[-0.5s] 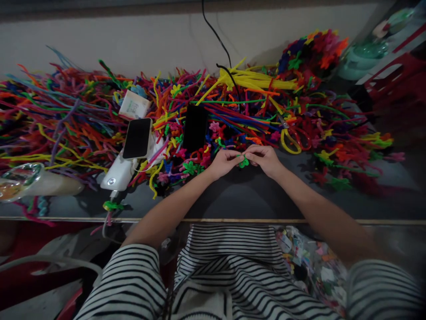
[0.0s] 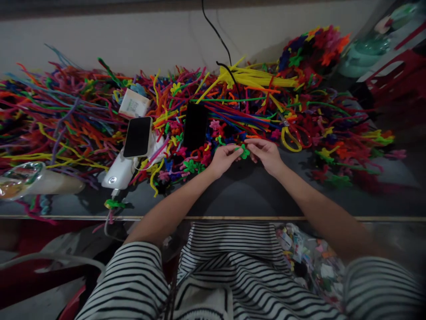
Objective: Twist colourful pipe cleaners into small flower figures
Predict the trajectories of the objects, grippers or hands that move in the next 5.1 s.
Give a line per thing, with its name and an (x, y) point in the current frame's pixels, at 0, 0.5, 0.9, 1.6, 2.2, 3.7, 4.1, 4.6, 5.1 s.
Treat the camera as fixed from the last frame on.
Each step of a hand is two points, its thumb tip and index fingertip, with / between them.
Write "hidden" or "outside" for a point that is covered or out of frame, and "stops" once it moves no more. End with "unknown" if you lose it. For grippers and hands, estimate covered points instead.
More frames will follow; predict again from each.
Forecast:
green pipe cleaner flower: (244, 152) (244, 150) (243, 152) (240, 145) (239, 145) (240, 148) stops

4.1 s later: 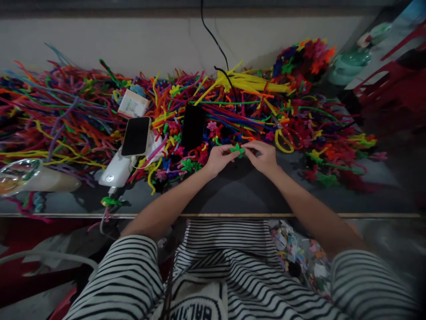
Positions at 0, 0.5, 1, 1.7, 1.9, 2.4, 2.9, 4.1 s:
green pipe cleaner flower: (238, 150) (238, 149) (236, 151) (236, 145) (237, 146) (237, 146) (237, 149) (244, 160)
left hand: (244, 152)/(240, 153) (243, 150)/(238, 151) (242, 153)/(238, 157) (240, 145)/(236, 147) (240, 146)/(236, 148) (241, 147)/(238, 148) (242, 149)/(238, 151) (248, 161)/(245, 161)
right hand: (245, 149)/(240, 149) (242, 149)/(241, 148) (241, 150)/(241, 151) (238, 152)/(239, 148) (242, 147)/(240, 148) (241, 145)/(241, 147) (241, 145)/(242, 148) (245, 161)/(246, 159)

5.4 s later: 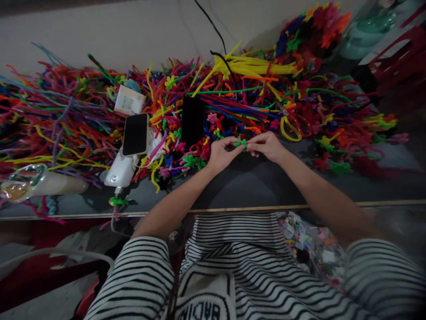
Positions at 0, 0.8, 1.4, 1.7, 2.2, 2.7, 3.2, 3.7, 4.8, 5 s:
left hand: (247, 146)/(243, 144) (242, 137)/(240, 137) (241, 137)/(241, 138) (245, 146)/(242, 147) (249, 143)/(241, 145) (245, 141)/(242, 146) (245, 141)/(243, 144) (247, 141)/(240, 145) (243, 140)/(241, 141) (242, 137)/(242, 143)
right hand: (245, 147)/(245, 147) (240, 139)/(238, 138) (241, 142)/(242, 143) (241, 147)/(241, 148) (239, 144)/(240, 145) (242, 139)/(244, 141) (242, 142)/(243, 144) (239, 145)/(242, 147) (239, 142)/(243, 141) (241, 141)/(245, 141)

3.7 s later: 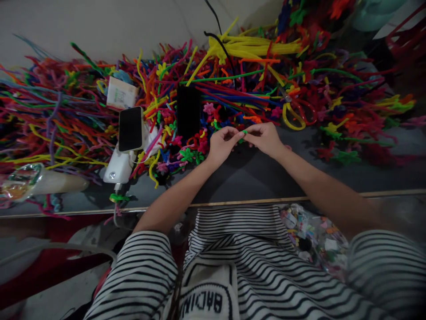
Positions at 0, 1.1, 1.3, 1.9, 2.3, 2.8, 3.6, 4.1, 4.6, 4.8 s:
left hand: (246, 131)/(238, 136) (242, 131)/(239, 131) (240, 127)/(241, 133) (247, 139)/(240, 138) (239, 131)/(240, 129) (241, 131)/(240, 129) (240, 132)/(236, 133) (240, 131)/(238, 124) (245, 140)/(247, 136) (248, 150)/(251, 133)

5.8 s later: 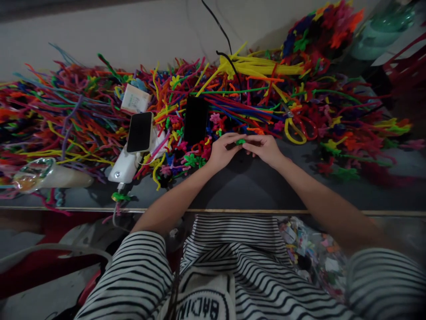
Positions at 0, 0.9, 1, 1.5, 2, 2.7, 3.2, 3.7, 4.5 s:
left hand: (242, 145)/(246, 137) (239, 144)/(243, 141) (239, 144)/(243, 140) (239, 144)/(243, 143) (240, 144)/(244, 143) (245, 147)/(245, 147) (241, 142)/(243, 140) (241, 141)/(242, 141) (241, 143)/(244, 134)
right hand: (241, 146)/(239, 140) (240, 146)/(241, 144) (240, 145)/(241, 143) (241, 144)/(241, 145) (241, 142)/(245, 146) (242, 147)/(241, 145) (243, 142)/(241, 140) (240, 147)/(241, 144) (244, 141)/(240, 138)

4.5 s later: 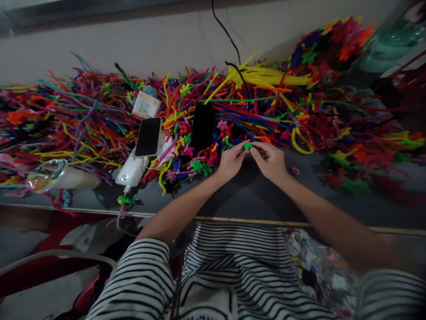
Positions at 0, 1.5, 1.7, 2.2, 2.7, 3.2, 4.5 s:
green pipe cleaner flower: (248, 147) (253, 147) (253, 148) (255, 147) (257, 144) stops
left hand: (248, 151)/(251, 142) (251, 153)/(250, 151) (252, 152)/(251, 152) (252, 151)/(251, 152) (255, 144)/(252, 153) (254, 146)/(252, 150) (254, 146)/(252, 147)
right hand: (251, 149)/(247, 145) (251, 151)/(254, 140) (251, 151)/(252, 147) (256, 151)/(256, 149) (256, 147)/(257, 147) (256, 144)/(259, 145) (254, 143)/(255, 148)

